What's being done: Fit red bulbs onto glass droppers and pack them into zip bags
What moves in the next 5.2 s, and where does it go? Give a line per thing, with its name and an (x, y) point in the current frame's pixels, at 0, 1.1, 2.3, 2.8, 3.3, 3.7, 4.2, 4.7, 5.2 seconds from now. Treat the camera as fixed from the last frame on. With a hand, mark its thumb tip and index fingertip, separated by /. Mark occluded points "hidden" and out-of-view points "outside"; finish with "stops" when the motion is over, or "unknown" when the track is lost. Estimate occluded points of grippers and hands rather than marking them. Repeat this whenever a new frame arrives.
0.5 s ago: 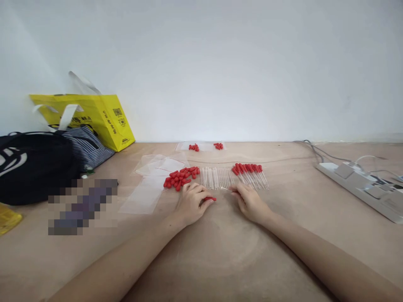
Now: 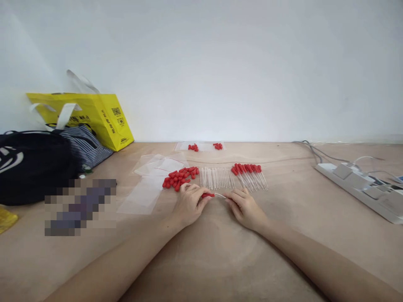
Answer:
red rubber bulb: (208, 195) (209, 203) (216, 177) (232, 168) (228, 168) stops
glass dropper tube: (222, 196) (219, 203) (226, 184) (236, 176) hidden hidden hidden (233, 179) (233, 179)
left hand: (210, 197)/(211, 197) (213, 204)/(213, 207) (205, 195)/(202, 181) (188, 183)/(187, 178) (187, 181)/(186, 177) (187, 179)/(185, 179) (198, 191)/(196, 191) (202, 194)/(202, 195) (205, 193)/(206, 194)
right hand: (228, 201)/(222, 200) (228, 203)/(219, 205) (233, 189)/(229, 190) (238, 177)/(236, 176) (234, 174)/(235, 173) (232, 176)/(234, 177) (232, 174)/(238, 181) (230, 198)/(225, 199) (229, 198)/(221, 197)

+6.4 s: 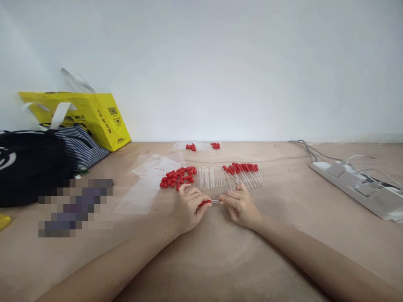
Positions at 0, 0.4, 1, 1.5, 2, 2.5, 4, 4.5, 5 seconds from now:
red rubber bulb: (205, 203) (205, 204) (205, 202) (203, 191) (226, 167) stops
glass dropper tube: (215, 201) (215, 202) (214, 201) (215, 192) (232, 175) hidden hidden hidden hidden
red rubber bulb: hidden hidden hidden hidden hidden hidden (202, 193) (202, 199) (204, 204)
glass dropper tube: hidden hidden hidden hidden hidden hidden (214, 194) (213, 199) (214, 204)
left hand: (209, 203)/(209, 205) (211, 203)/(209, 205) (212, 203)/(209, 205) (205, 192)/(205, 188) (192, 185)/(191, 178) (189, 183)/(186, 183) (203, 194)/(206, 194) (205, 198)/(206, 201) (209, 204)/(209, 207)
right hand: (229, 203)/(219, 204) (225, 202)/(217, 205) (220, 202)/(216, 205) (225, 195)/(219, 194) (235, 177)/(234, 178) (234, 176)/(236, 178) (224, 199)/(216, 197) (221, 201)/(218, 205) (221, 204)/(219, 208)

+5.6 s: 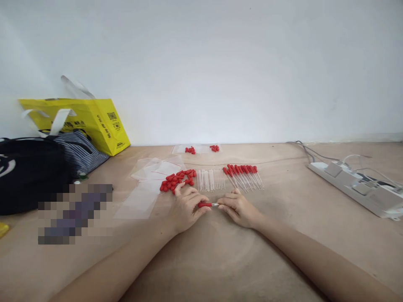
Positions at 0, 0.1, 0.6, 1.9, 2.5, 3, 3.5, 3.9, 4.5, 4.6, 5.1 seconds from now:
red rubber bulb: (205, 205) (204, 202) (205, 208) (233, 168) hidden hidden hidden hidden hidden hidden hidden
glass dropper tube: (216, 205) (217, 203) (217, 206) (238, 176) hidden hidden hidden hidden hidden hidden hidden
red rubber bulb: hidden hidden hidden hidden hidden (196, 186) (204, 197) (206, 197) (204, 199) (205, 199) (208, 207)
glass dropper tube: hidden hidden hidden hidden hidden hidden (223, 171) (217, 197) (215, 199) (216, 199) (218, 206)
left hand: (210, 206)/(208, 206) (207, 205)/(206, 205) (209, 208)/(209, 210) (188, 187)/(188, 181) (186, 181)/(186, 180) (194, 188)/(195, 188) (204, 198)/(206, 198) (207, 198)/(209, 198) (208, 199)/(208, 200) (209, 200)/(210, 203) (214, 208)/(213, 209)
right hand: (221, 208)/(217, 208) (224, 207)/(219, 207) (225, 206)/(222, 211) (239, 177)/(237, 175) (231, 176)/(232, 179) (223, 176)/(225, 180) (227, 177)/(226, 179) (226, 199)/(223, 201) (226, 201)/(221, 204) (226, 200)/(221, 204) (222, 205)/(220, 209)

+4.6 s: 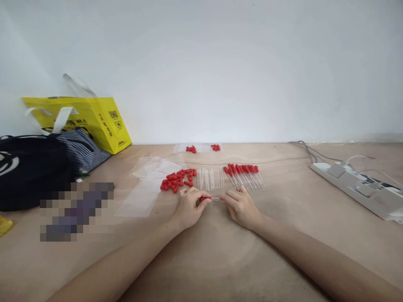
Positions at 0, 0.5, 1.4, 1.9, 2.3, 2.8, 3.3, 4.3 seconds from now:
red rubber bulb: (205, 198) (208, 206) (208, 202) (210, 199) (238, 168) hidden hidden hidden
glass dropper tube: (216, 199) (218, 205) (218, 201) (221, 199) (243, 176) hidden hidden hidden
left hand: (209, 200)/(209, 202) (214, 208)/(212, 209) (211, 202)/(206, 207) (210, 201)/(208, 194) (188, 183)/(186, 179) (188, 184)/(190, 182) (190, 184)/(192, 184) (203, 199)/(202, 200)
right hand: (226, 199)/(221, 203) (222, 205)/(220, 208) (224, 202)/(221, 204) (227, 198)/(223, 198) (243, 174)/(243, 173) (232, 173)/(233, 175) (225, 176)/(226, 177) (228, 198)/(222, 197)

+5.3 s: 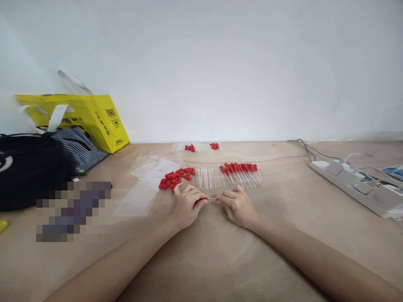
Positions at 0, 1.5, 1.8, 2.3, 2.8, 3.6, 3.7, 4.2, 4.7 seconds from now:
red rubber bulb: (203, 200) (203, 201) (218, 169) (223, 167) hidden hidden hidden hidden hidden
glass dropper tube: (213, 200) (215, 200) (227, 177) hidden hidden hidden hidden hidden hidden
red rubber bulb: hidden hidden hidden hidden hidden (194, 187) (198, 192) (203, 198) (201, 194)
glass dropper tube: hidden hidden hidden hidden hidden hidden (223, 175) (217, 193) (216, 193)
left hand: (207, 199)/(208, 201) (210, 203)/(207, 205) (193, 186)/(190, 178) (187, 182)/(186, 178) (190, 182)/(190, 180) (195, 188)/(196, 186) (199, 193)/(201, 192) (206, 199)/(207, 198) (205, 195)/(205, 197)
right hand: (222, 201)/(216, 203) (220, 201)/(217, 204) (229, 182)/(227, 183) (225, 176)/(225, 174) (223, 175)/(228, 176) (228, 178)/(229, 180) (230, 181)/(228, 182) (229, 196)/(221, 197) (228, 197)/(220, 197)

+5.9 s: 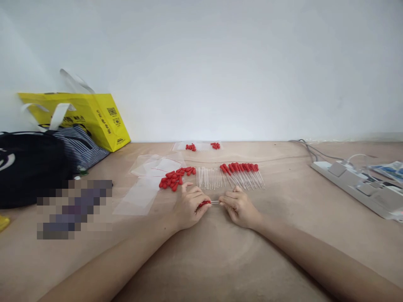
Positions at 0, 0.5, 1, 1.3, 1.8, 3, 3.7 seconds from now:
red rubber bulb: (205, 203) (206, 201) (206, 198) (223, 168) (222, 167) hidden hidden
glass dropper tube: (215, 202) (216, 200) (216, 199) (229, 176) hidden hidden hidden
left hand: (210, 203)/(209, 205) (211, 204)/(210, 204) (209, 201)/(209, 199) (193, 186)/(191, 179) (187, 182)/(186, 182) (185, 181)/(183, 178) (184, 180)/(181, 180)
right hand: (224, 203)/(220, 207) (222, 202)/(218, 204) (224, 200)/(219, 200) (232, 179)/(228, 176) (228, 177)/(226, 175) (225, 173)/(229, 180) (229, 200)/(232, 201)

